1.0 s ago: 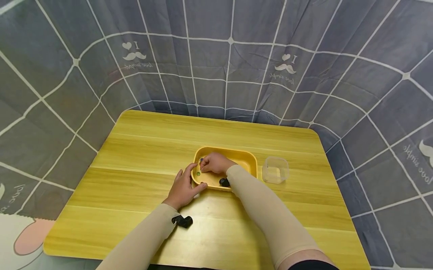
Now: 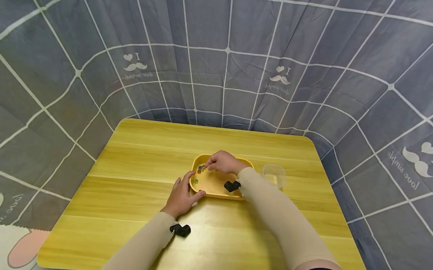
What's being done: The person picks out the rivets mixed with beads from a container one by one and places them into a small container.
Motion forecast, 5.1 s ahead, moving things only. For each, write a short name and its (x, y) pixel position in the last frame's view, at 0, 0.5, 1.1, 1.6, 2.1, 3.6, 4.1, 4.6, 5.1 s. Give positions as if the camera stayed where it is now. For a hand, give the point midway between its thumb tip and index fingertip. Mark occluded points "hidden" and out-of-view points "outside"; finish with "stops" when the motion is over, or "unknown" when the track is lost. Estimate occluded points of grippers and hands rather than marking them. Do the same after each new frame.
tiny metal rivet: (205, 167) (219, 165) (247, 164) (263, 168) (267, 169) stops
right hand: (204, 168) (217, 166) (245, 165) (262, 168) (266, 169) stops

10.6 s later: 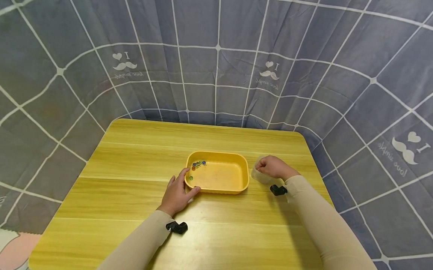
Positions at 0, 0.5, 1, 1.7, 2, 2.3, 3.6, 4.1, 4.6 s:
right hand: (256, 171) (252, 170) (252, 170) (251, 169) (250, 169) (250, 168) (252, 167) (254, 164) (233, 151)

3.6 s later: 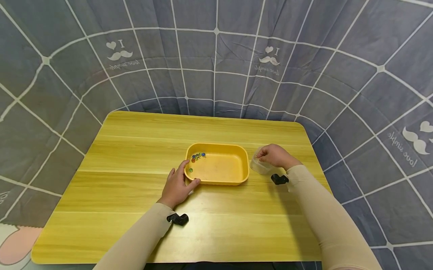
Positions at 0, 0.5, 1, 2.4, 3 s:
right hand: (257, 160) (258, 157) (237, 144) (204, 158) (208, 165)

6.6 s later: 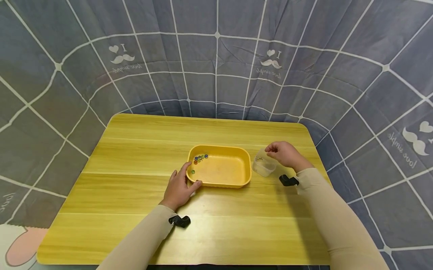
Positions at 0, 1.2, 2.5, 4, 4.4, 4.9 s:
tiny metal rivet: (266, 153) (262, 156) (259, 159) stops
right hand: (265, 153) (261, 157) (259, 160) stops

